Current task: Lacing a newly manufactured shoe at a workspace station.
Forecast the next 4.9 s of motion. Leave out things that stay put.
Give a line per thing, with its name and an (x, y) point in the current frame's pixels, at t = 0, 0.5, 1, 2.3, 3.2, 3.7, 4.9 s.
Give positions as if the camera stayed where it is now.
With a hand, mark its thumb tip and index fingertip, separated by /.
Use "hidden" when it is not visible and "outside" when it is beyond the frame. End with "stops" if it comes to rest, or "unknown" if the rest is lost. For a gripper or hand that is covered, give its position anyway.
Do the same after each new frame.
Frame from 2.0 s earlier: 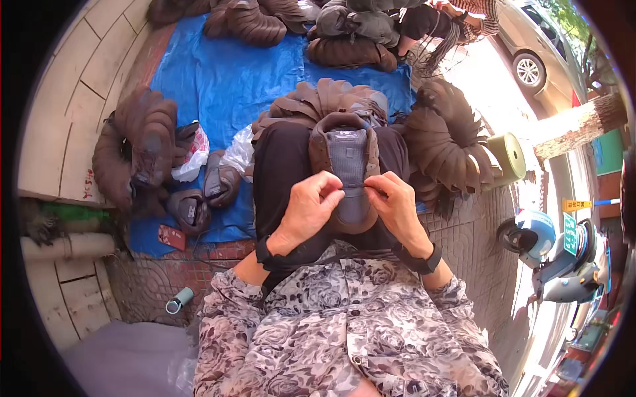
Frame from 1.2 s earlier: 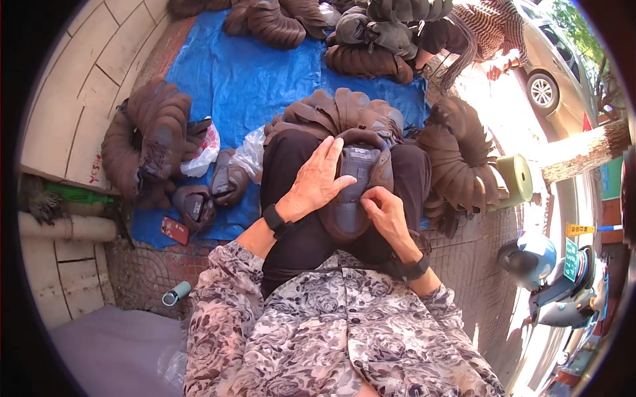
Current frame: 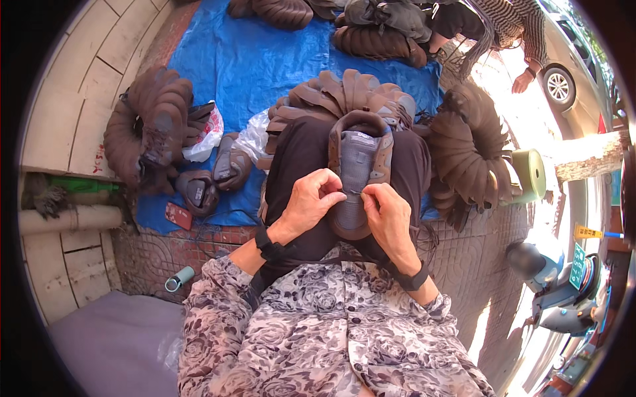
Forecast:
left hand: (343, 196)/(336, 191) (349, 202)/(352, 188) (356, 203)/(358, 188) (345, 197)/(343, 189) (354, 204)/(356, 190) (349, 206)/(351, 190) (346, 190)/(339, 188)
right hand: (364, 192)/(367, 189) (366, 196)/(366, 197) (369, 200)/(372, 197) (377, 189)/(377, 184) (369, 199)/(369, 191) stops

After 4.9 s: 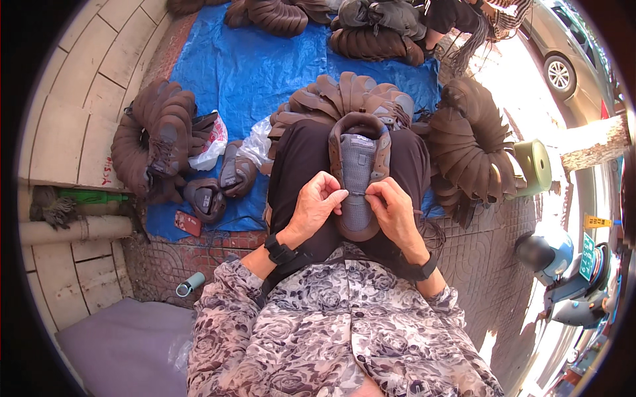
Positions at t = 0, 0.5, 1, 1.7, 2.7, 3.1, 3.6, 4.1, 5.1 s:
brown shoelace: (357, 195) (356, 195) (355, 193) (354, 192) (370, 191) (365, 195) (362, 193) stops
left hand: (345, 191)/(338, 189) (345, 192)/(338, 191) (344, 192)/(337, 191) (344, 194)/(341, 189) (158, 177)/(157, 179) (346, 204)/(340, 187) (264, 193)/(262, 194) (184, 193)/(186, 182) (155, 245)/(154, 241)
right hand: (368, 196)/(370, 192) (366, 197)/(368, 193) (363, 196)/(366, 193) (364, 197)/(365, 189) (393, 206)/(394, 209) (393, 213)/(394, 214) (509, 236)/(513, 247) (506, 219)/(506, 222) (557, 240)/(559, 235)

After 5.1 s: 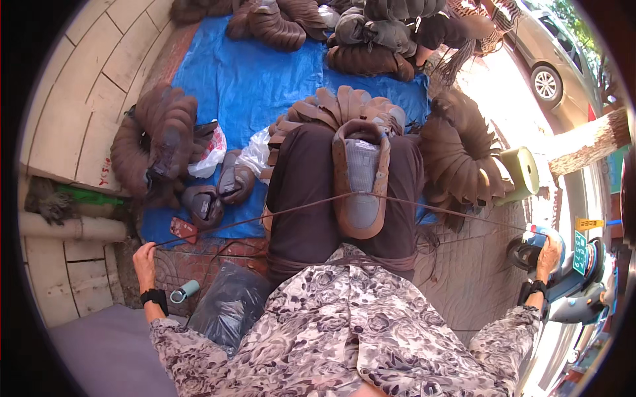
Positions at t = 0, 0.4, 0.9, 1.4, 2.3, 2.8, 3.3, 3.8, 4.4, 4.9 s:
brown shoelace: (360, 194) (361, 193) (362, 194) (373, 196) (372, 197) (376, 188) (355, 193) (351, 199) (352, 196) (352, 192)
left hand: (151, 248)/(150, 244) (142, 217)/(143, 211) (354, 152)/(358, 154) (377, 179)/(374, 184) (377, 180)/(375, 185) (368, 176)/(371, 174) (356, 153)/(355, 149) (343, 192)/(344, 191) (345, 197)/(342, 200) (349, 203)/(346, 180)
right hand: (549, 238)/(550, 233) (509, 220)/(509, 216) (385, 198)/(384, 197) (382, 200)/(382, 205) (374, 198)/(379, 202) (380, 197)/(380, 177) (376, 198)/(384, 182) (362, 179)/(354, 176) (361, 186)/(355, 188) (361, 190)/(355, 183)

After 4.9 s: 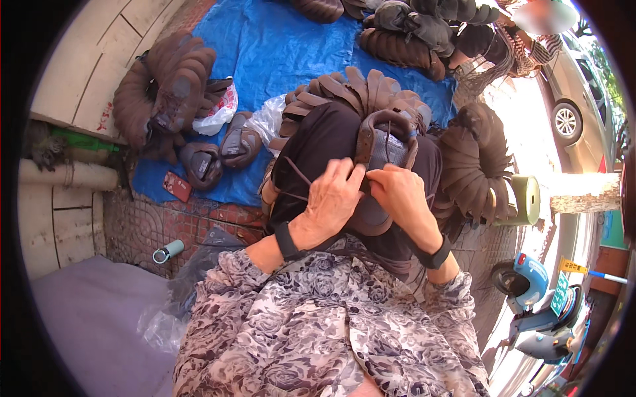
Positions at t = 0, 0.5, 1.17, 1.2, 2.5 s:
brown shoelace: (366, 184) (364, 185) (371, 187) (371, 186) (373, 136)
left hand: (360, 194)/(363, 170) (355, 190)/(366, 169) (377, 134)/(371, 133) (376, 130)/(368, 129) (385, 100)/(386, 88)
right hand: (375, 183)/(371, 174) (367, 185)/(369, 184) (388, 150)/(398, 134) (383, 156)/(393, 141) (395, 107)/(385, 106)

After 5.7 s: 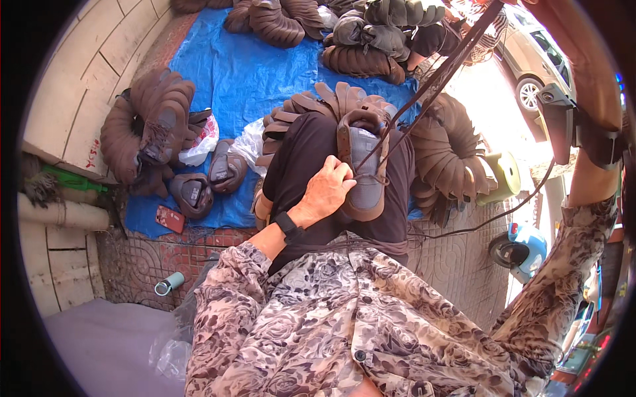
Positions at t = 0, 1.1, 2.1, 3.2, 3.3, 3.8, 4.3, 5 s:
brown shoelace: (374, 154) (381, 171) hidden (375, 175) (357, 177) (358, 177) (355, 179) (355, 183)
left hand: (353, 183)/(347, 177) (364, 219)/(368, 205) (358, 223)/(366, 208) (218, 103)/(235, 117) (177, 123)/(192, 133) (299, 134)/(290, 127) (329, 172)/(326, 172) (131, 221)/(129, 215)

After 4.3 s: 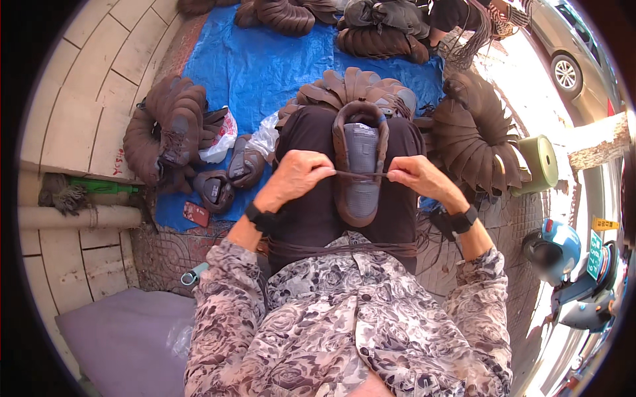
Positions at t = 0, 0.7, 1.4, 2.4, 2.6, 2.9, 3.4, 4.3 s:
brown shoelace: (360, 176) (361, 178) (359, 175) (347, 178) (346, 178) (346, 174) (346, 171) (369, 176)
left hand: (331, 170)/(329, 168) (155, 220)/(152, 214) (314, 128)/(317, 117) (338, 174)/(340, 175) (339, 170)/(339, 174) (339, 165)/(335, 166) (338, 165)/(337, 164) (346, 175)/(343, 173)
right hand: (389, 174)/(395, 177) (544, 224)/(545, 219) (381, 179)/(379, 178) (362, 171)/(359, 163) (362, 174)/(356, 163) (361, 176)/(351, 166) (355, 167)/(357, 167) (405, 142)/(406, 131)

